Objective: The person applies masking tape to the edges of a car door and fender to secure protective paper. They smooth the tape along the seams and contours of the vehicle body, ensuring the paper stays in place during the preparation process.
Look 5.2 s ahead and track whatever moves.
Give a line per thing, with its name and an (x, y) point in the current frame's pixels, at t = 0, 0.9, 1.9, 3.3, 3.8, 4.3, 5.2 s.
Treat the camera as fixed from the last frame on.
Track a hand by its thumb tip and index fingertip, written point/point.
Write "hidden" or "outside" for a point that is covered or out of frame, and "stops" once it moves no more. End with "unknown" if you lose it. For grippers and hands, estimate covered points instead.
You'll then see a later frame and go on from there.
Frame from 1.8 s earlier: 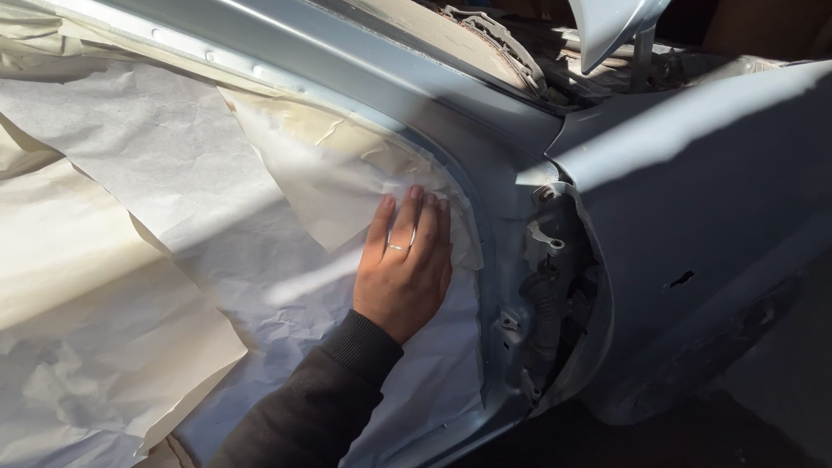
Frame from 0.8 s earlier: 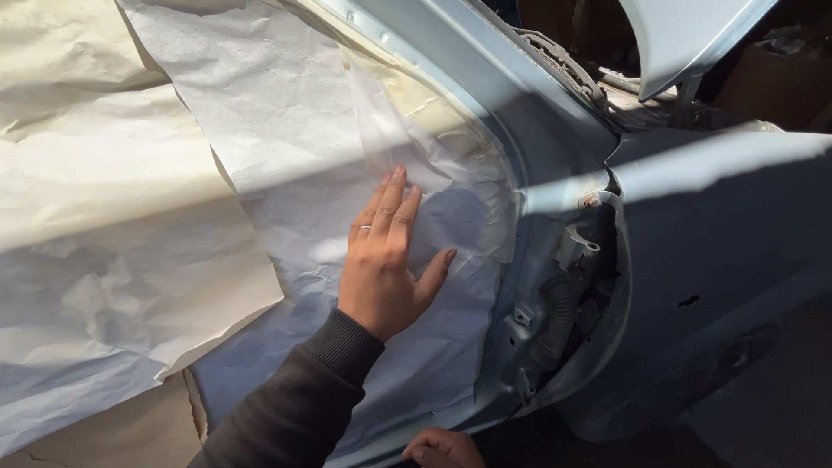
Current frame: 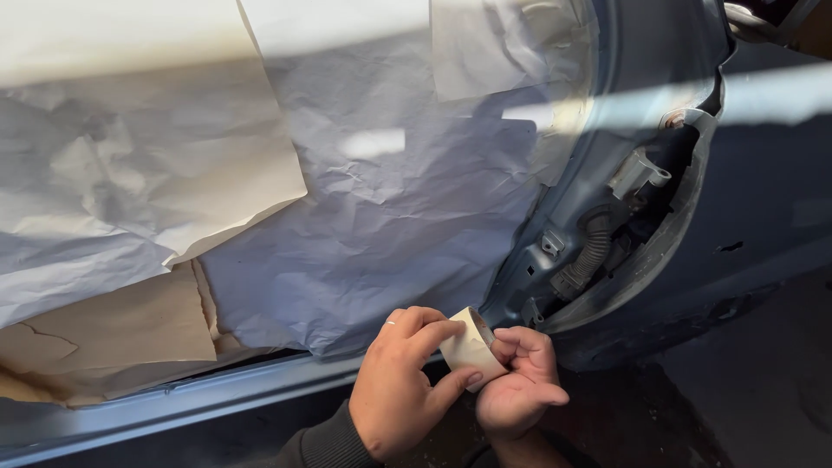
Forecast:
roll of masking tape: (472, 348) (433, 361) (431, 365) (437, 362) (436, 358) (436, 357) (434, 352)
short piece of masking tape: hidden (423, 362) (465, 75) (454, 60) stops
left hand: (474, 377)/(462, 332) (412, 358)/(410, 354) (450, 79)/(443, 58) (499, 137)/(444, 46) (479, 133)/(425, 59) (488, 105)/(434, 30) (477, 230)/(477, 165)
right hand: (562, 403)/(498, 338) (421, 376)/(420, 367) (426, 363)/(419, 364) (439, 361)/(432, 360) (438, 357)/(429, 357) (437, 357)/(429, 355) (425, 370)/(465, 300)

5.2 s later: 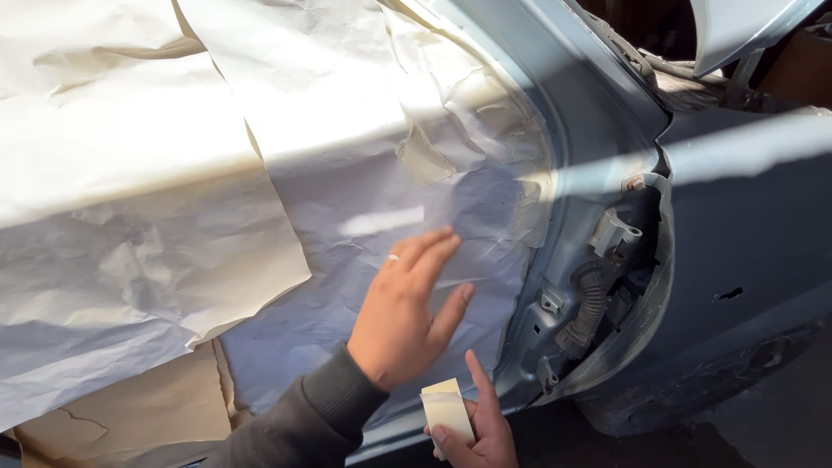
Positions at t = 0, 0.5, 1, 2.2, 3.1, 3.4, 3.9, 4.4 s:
roll of masking tape: (447, 415) (429, 425) (503, 418) (443, 440) (442, 424) (442, 433) (436, 431) (459, 420)
short piece of masking tape: hidden hidden (465, 314) (351, 52) (380, 79) (422, 85) stops
left hand: (465, 293)/(458, 239) (407, 403)/(411, 402) (447, 303)/(446, 302) (368, 39)/(343, 34) (440, 127)/(431, 84) (437, 160)/(446, 110) (484, 268)/(495, 203) (441, 423)/(459, 415)
right hand: (439, 434)/(473, 360) (430, 442)/(431, 382) (485, 453)/(499, 438) outside/(444, 457) (437, 445)/(445, 437) (436, 454)/(439, 446) (430, 442)/(434, 393) (430, 440)/(476, 375)

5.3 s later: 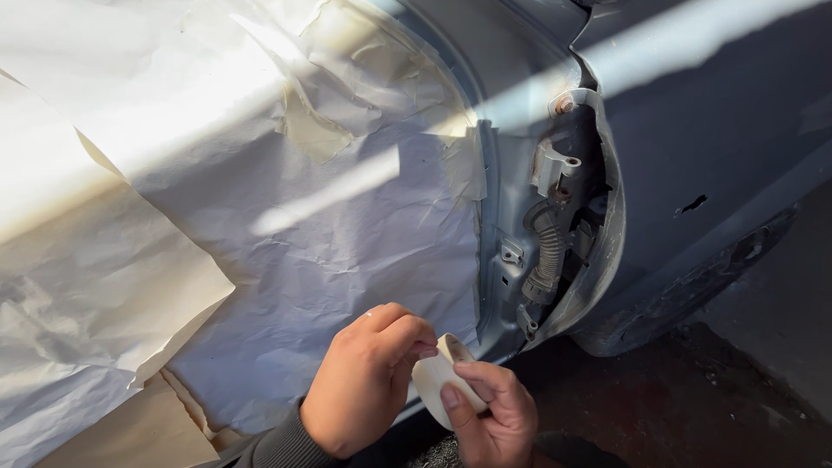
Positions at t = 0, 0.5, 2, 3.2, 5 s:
roll of masking tape: (450, 380) (405, 428) (425, 388) (426, 422) hidden
short piece of masking tape: (430, 369) (406, 124) hidden hidden hidden
left hand: (416, 356)/(429, 349) (391, 135)/(383, 134) (406, 393)/(405, 372) (399, 421)/(385, 428) (148, 81)/(112, 74)
right hand: (448, 397)/(457, 374) (385, 454)/(395, 435) (438, 426)/(437, 358) (425, 425)/(417, 421) unknown

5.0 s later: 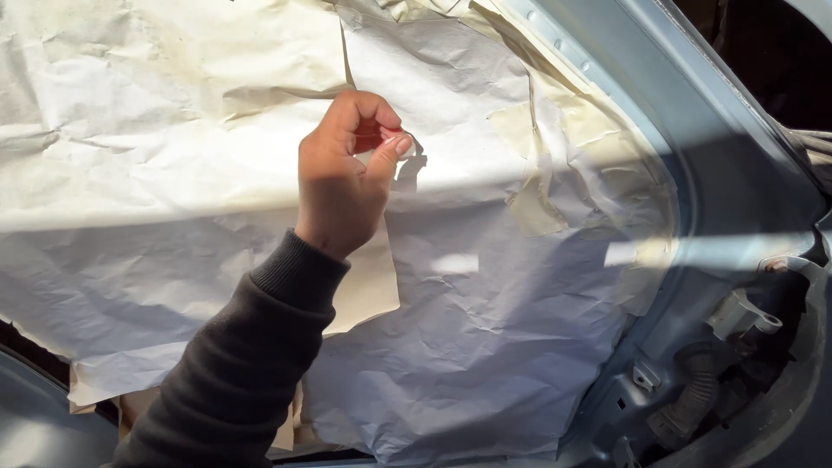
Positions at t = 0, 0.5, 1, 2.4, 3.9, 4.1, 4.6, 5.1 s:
roll of masking tape: hidden hidden outside outside outside outside (526, 444) (541, 450)
short piece of masking tape: (400, 147) (368, 178) (375, 320) (405, 299) (425, 285) (423, 280) (433, 283) (433, 283)
left hand: (404, 140)/(392, 131) (362, 167)/(363, 148) (371, 323)/(371, 301) (388, 298)/(400, 267) (443, 329)/(412, 275) (444, 327)/(410, 284) outside/(499, 412) (513, 447)/(523, 434)

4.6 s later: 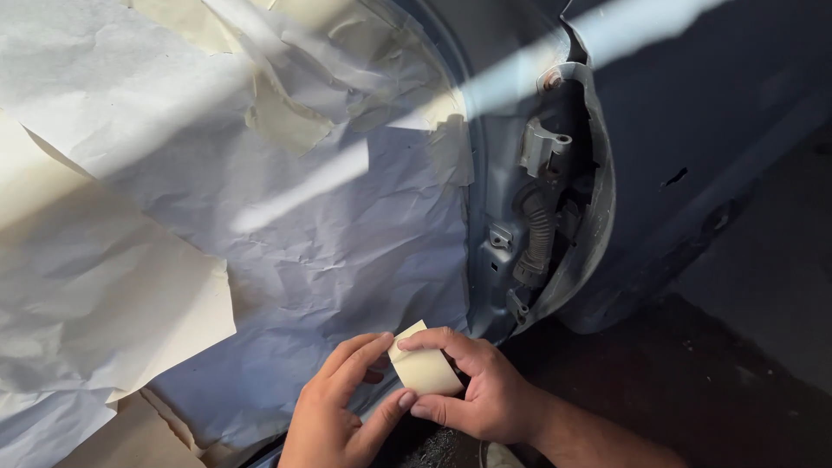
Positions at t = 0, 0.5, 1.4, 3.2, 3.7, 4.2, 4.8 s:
roll of masking tape: (425, 363) (443, 359) (445, 345) outside outside hidden hidden
long strip of masking tape: hidden hidden hidden (335, 378) (337, 399) (339, 427) (478, 263)
left hand: (410, 398)/(393, 344) (418, 369)/(421, 353) (421, 345)/(422, 331) (272, 400)/(234, 421) unknown
right hand: (422, 411)/(404, 351) (436, 414)/(410, 316) (455, 396)/(462, 377) outside (752, 26)/(779, 0) (571, 148)/(562, 142) (486, 279)/(481, 267)

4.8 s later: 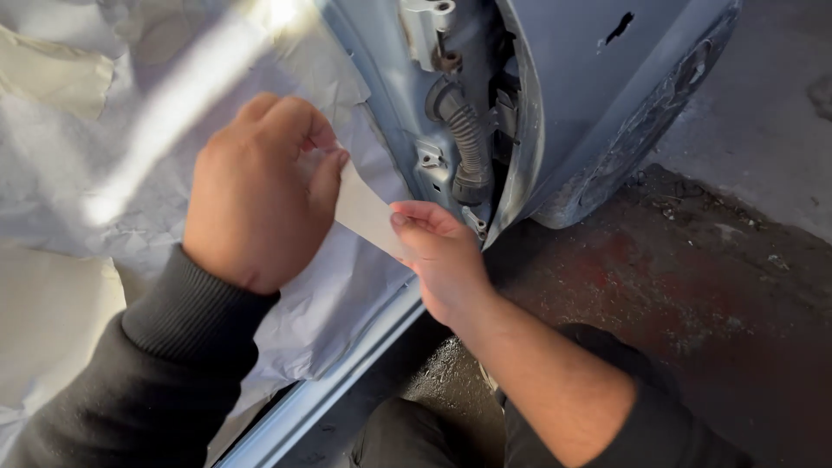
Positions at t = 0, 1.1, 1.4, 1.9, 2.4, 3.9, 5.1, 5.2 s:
long strip of masking tape: (364, 208) (376, 169) (374, 168) (375, 171) (376, 169) (367, 158) stops
left hand: (327, 161)/(313, 149) (359, 119)/(350, 121) (359, 120)/(350, 122) (357, 123)/(348, 126) (359, 122)/(350, 125) (354, 124)/(343, 127) (349, 124)/(338, 132) (346, 127)/(335, 133)
right hand: (397, 220)/(393, 209) (406, 192)/(396, 194) (403, 192)/(396, 197) (407, 194)/(400, 201) (405, 194)/(397, 211) (358, 214)/(379, 163) (345, 204)/(362, 124) (345, 207)/(361, 123)

